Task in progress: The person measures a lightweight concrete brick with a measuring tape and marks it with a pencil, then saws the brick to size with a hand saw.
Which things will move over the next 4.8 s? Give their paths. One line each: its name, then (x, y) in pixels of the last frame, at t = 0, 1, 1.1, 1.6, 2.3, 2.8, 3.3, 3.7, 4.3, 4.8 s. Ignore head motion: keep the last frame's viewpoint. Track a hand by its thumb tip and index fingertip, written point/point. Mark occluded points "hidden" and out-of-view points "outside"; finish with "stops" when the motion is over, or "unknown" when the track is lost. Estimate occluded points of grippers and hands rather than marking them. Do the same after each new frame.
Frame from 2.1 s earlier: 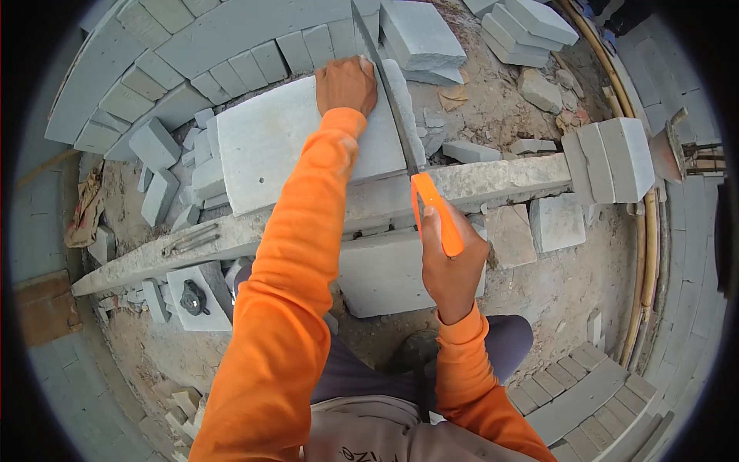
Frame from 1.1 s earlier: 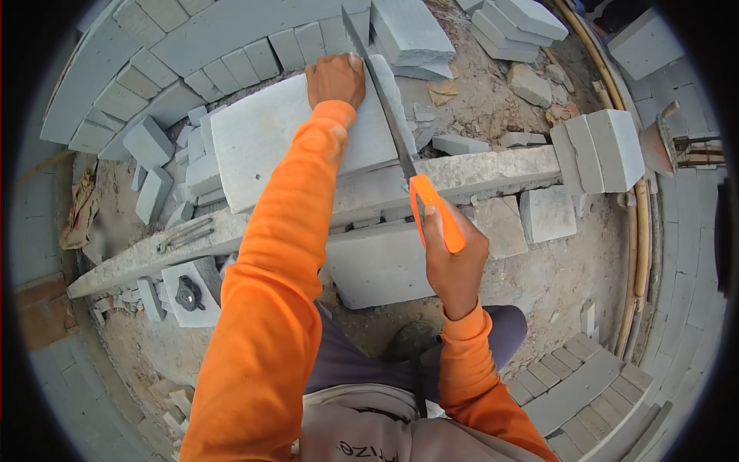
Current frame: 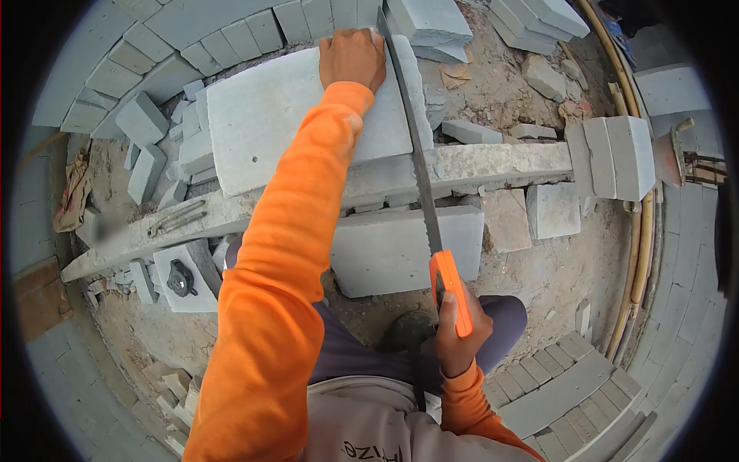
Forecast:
hand saw with orange handle: (426, 199) (423, 165) (423, 159) (439, 185) (441, 189) (460, 149) (501, 171) (479, 151) (422, 169) (420, 175)
white lightweight concrete brick: (303, 115) (306, 116) (304, 113) (308, 113) (303, 122) (318, 112) (316, 119) (317, 106) (315, 103) (310, 111)
left hand: (376, 36)/(364, 47) (381, 36)/(370, 47) (380, 37)/(370, 47) (387, 41)/(381, 45) (385, 50)/(372, 46) (396, 42)/(385, 47) (389, 46)/(375, 43) (387, 44)/(374, 45) (397, 37)/(387, 41) (391, 42)/(383, 45)
right hand: (452, 293)/(455, 275) (434, 243)/(444, 219) (431, 253)/(448, 222) (441, 266)/(454, 237) (422, 270)/(434, 234) (434, 277)/(452, 212) (458, 307)/(507, 252) (443, 296)/(490, 246) (407, 280)/(434, 238) (413, 278)/(436, 238)

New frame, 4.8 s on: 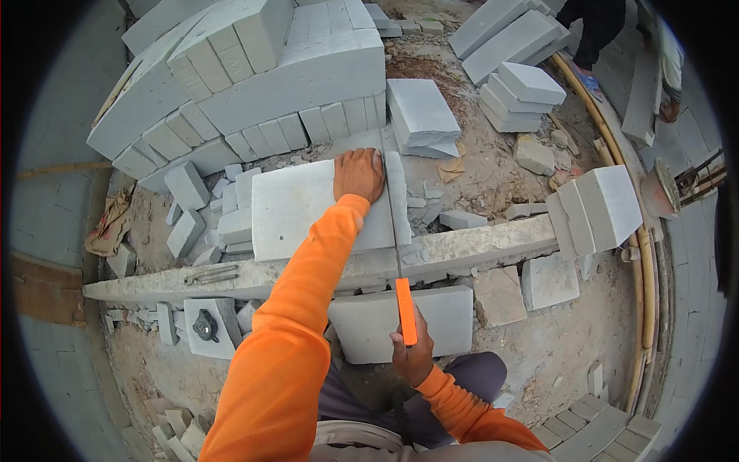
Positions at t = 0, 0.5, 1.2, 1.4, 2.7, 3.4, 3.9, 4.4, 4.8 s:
hand saw with orange handle: (397, 256) (390, 249) (391, 254) (394, 269) (392, 248) (403, 293) (404, 290) (405, 288) (395, 254)
right hand: (390, 334)/(412, 305) (398, 318)/(412, 297) (398, 309)/(403, 299) (406, 331)/(412, 319) (402, 306)/(408, 293) (412, 370)/(420, 356) (414, 366)/(425, 351) (416, 363)/(423, 348) (407, 306)/(412, 294)

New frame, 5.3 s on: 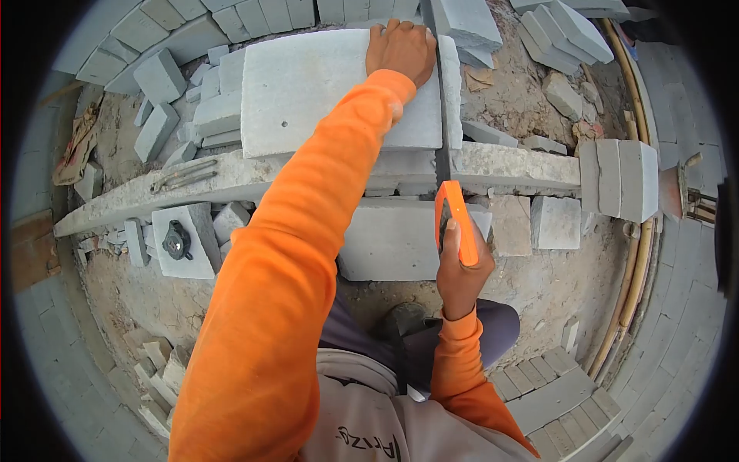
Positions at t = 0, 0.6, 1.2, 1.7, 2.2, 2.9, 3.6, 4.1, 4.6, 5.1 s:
hand saw with orange handle: (443, 159) (438, 213) (439, 233) (438, 215) (465, 172) (526, 196) (571, 214) (552, 201) (555, 204) (565, 214)
white lightweight concrete brick: (338, 90) (339, 91) (341, 90) (342, 89) (346, 93) (366, 87) (343, 87) (346, 91) (344, 86) (342, 64)
left hand: (426, 36)/(417, 39) (427, 38)/(419, 42) (427, 40)/(419, 42) (430, 41)/(421, 43) (431, 34)/(421, 38) (435, 28)/(423, 25) (259, 124)/(259, 129) (296, 130)/(295, 124) (268, 73)/(271, 95) (266, 15)/(163, 76)
right hand: (455, 225)/(457, 211) (438, 309)/(447, 293) (437, 322)/(447, 306) (438, 307)/(444, 293) (470, 266)/(469, 253) (514, 269)/(518, 251) (490, 258)/(515, 238) (474, 237)/(493, 219) (476, 232)/(500, 214) (497, 237)/(519, 222)

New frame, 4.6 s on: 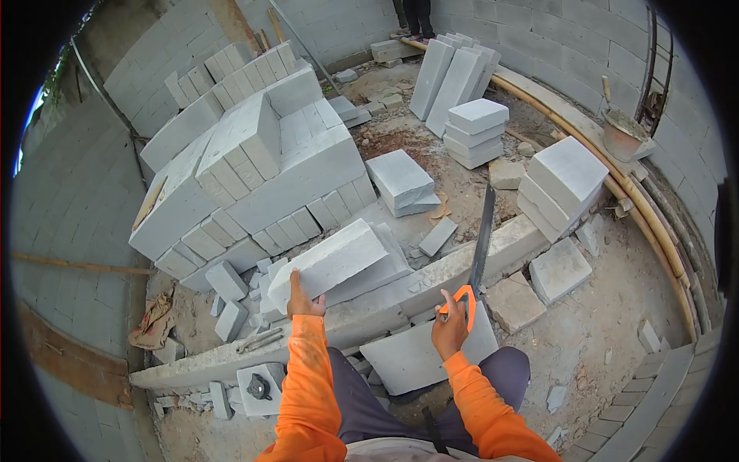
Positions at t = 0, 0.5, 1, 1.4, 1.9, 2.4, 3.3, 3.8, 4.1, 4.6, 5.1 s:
hand saw with orange handle: (479, 260) (485, 260) (467, 249) (430, 289) (404, 302) (408, 306) (418, 308) (406, 264) (404, 268) (402, 259) (425, 266)
white lightweight concrete brick: (329, 266) (319, 256) (320, 242) (331, 265) (327, 268) (337, 268) (340, 268) (324, 247) (328, 245) (332, 241) (341, 241)
left hand: (292, 268)/(300, 280) (282, 244)/(250, 270) (331, 253)/(303, 222) (332, 287)/(319, 254) (348, 280)/(342, 245) (352, 290)/(348, 258) (344, 287)/(343, 250) (341, 261)/(334, 220) (341, 256)/(333, 218) (341, 250)/(332, 209) (338, 245)/(329, 205)
right hand: (438, 311)/(444, 291) (446, 305)/(455, 287) (454, 305)/(471, 290) (449, 357)/(458, 336) (422, 364)/(432, 343) (423, 364)/(432, 342) (423, 381)/(435, 358) (407, 321)/(417, 301) (404, 324)/(414, 306) (398, 306)/(407, 293) (415, 317)/(430, 298)

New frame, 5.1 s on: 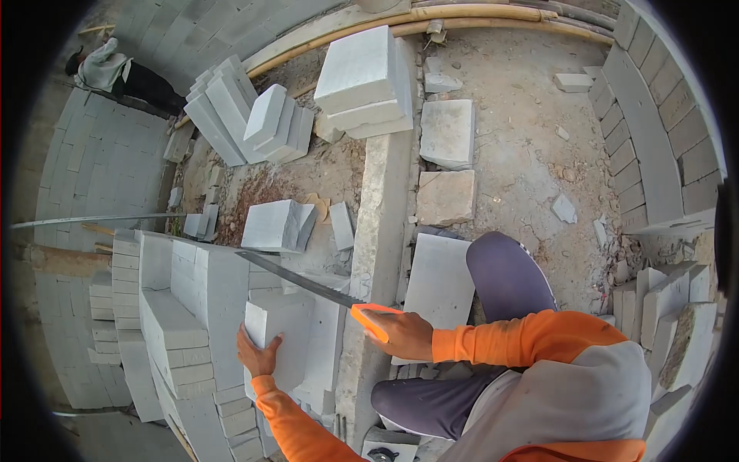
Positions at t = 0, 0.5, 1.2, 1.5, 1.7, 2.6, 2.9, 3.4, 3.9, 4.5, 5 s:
hand saw with orange handle: (329, 293) (378, 258) (368, 251) (364, 248) (363, 248) (370, 256) stops
white lightweight concrete brick: (278, 334) (276, 339) (271, 356) (271, 358) (271, 358) (271, 352) (267, 351) (264, 359) (263, 353) (264, 356) (268, 362)
right hand: (371, 333)/(363, 306) (423, 314)/(404, 306) (424, 321)/(402, 312) (423, 321)/(403, 312) (420, 320)/(403, 312) (409, 282)/(403, 263) (407, 284)/(399, 267) (402, 292)/(395, 276) (402, 294)/(396, 279) (402, 299)/(396, 284) (400, 276)/(400, 274)

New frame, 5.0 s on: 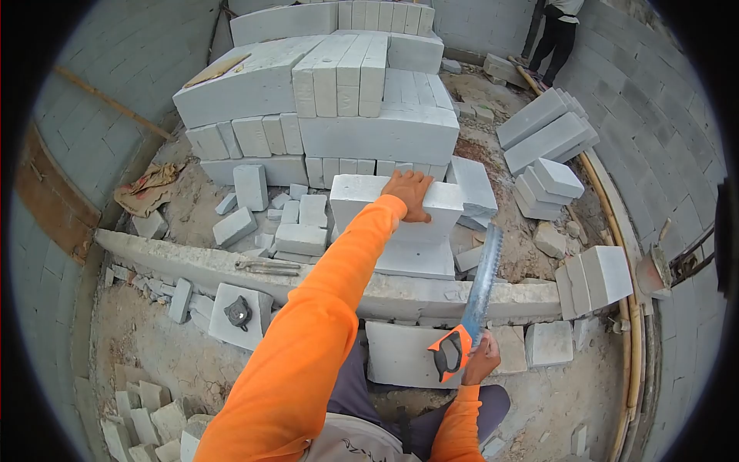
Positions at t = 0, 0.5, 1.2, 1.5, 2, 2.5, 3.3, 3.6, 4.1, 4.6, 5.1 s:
left hand: (429, 221)/(429, 180) (429, 222)/(429, 180) (431, 229)/(431, 182) (431, 228)/(431, 181) (430, 227)/(430, 179) (429, 228)/(431, 180) (429, 227)/(431, 182) (430, 230)/(432, 184) (429, 232)/(431, 183) (417, 222)/(416, 178) (406, 221)/(415, 181)
right hand: (488, 337)/(482, 334) (525, 361)/(517, 350) (526, 357)/(518, 347) (526, 358)/(520, 347) (549, 378)/(546, 372) (536, 382)/(536, 381) (529, 377)/(531, 376) (529, 377)/(531, 376) (528, 376)/(531, 375) (529, 374)/(530, 373) (537, 378)/(537, 378)

